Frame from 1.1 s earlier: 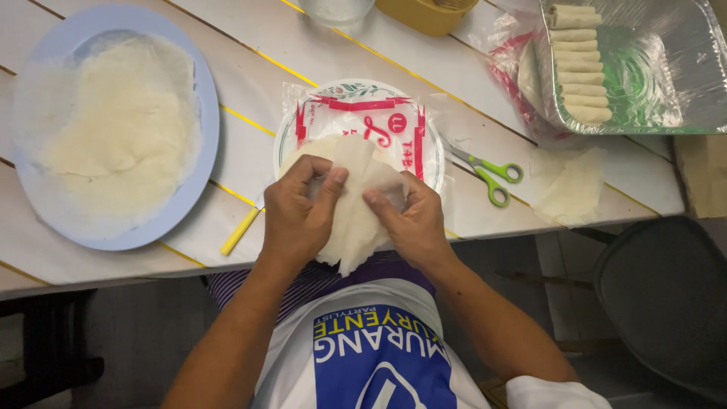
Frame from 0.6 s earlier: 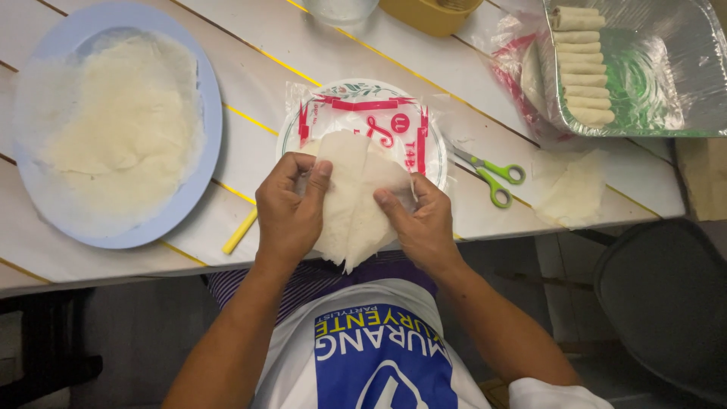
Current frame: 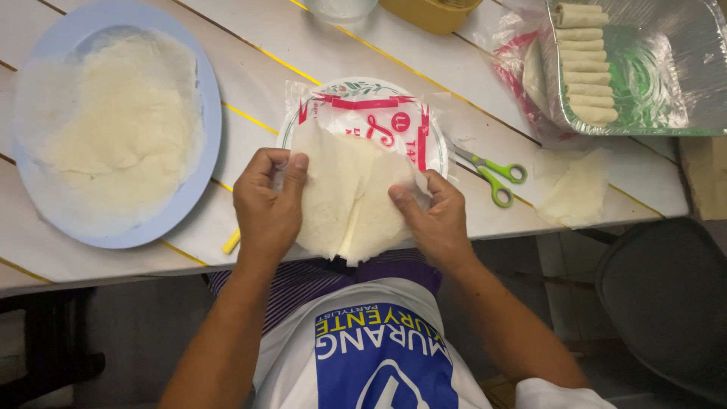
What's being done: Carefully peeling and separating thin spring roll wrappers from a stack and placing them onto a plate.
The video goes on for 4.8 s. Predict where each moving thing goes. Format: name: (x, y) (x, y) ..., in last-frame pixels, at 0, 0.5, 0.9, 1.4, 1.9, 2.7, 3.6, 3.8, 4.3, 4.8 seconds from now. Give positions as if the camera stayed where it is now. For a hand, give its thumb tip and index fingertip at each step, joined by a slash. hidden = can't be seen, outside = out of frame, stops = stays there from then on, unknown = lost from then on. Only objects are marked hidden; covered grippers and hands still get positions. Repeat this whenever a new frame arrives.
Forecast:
thin translucent spring roll wrapper: (324, 193) (283, 198) (249, 222) (255, 228) (252, 233) (260, 248) (223, 279) (216, 284) (200, 282) (202, 276)
thin translucent spring roll wrapper: (382, 207) (410, 203) (467, 173) (427, 181) (436, 179) (449, 192) (224, 168) (178, 171) (71, 162) (131, 124)
left hand: (301, 154)/(300, 164) (262, 164)/(251, 164) (237, 202)/(225, 201) (235, 219)/(222, 213) (232, 219)/(219, 219) (249, 249)/(243, 245) (212, 298)/(213, 296) (208, 303)/(205, 305) (195, 300)/(196, 304) (197, 291)/(200, 296)
right hand: (390, 182)/(396, 181) (425, 168)/(424, 162) (472, 141)/(460, 134) (450, 145)/(440, 145) (457, 135)/(442, 134) (464, 154)/(461, 147) (247, 132)/(236, 118) (183, 135)/(182, 128) (33, 103)/(51, 101) (123, 63)/(132, 72)

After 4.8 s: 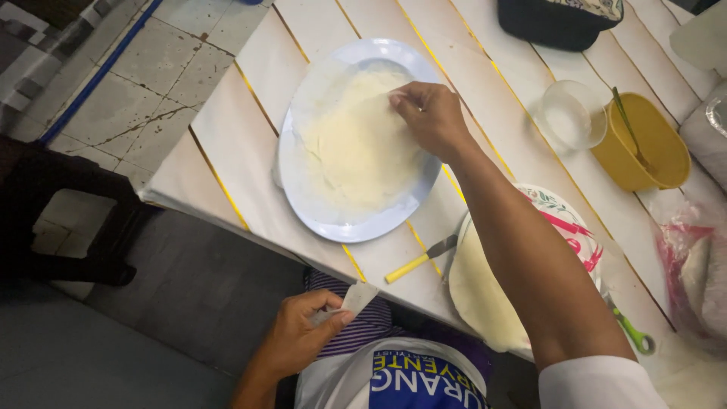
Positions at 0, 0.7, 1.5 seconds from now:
thin translucent spring roll wrapper: (357, 300) (359, 302) (378, 287)
thin translucent spring roll wrapper: (369, 145) (373, 133) (384, 130)
left hand: (350, 313)/(345, 316) (355, 317)/(348, 322) (362, 278)/(353, 278)
right hand: (393, 98)/(390, 105) (413, 101)/(414, 73) (433, 137)/(383, 170)

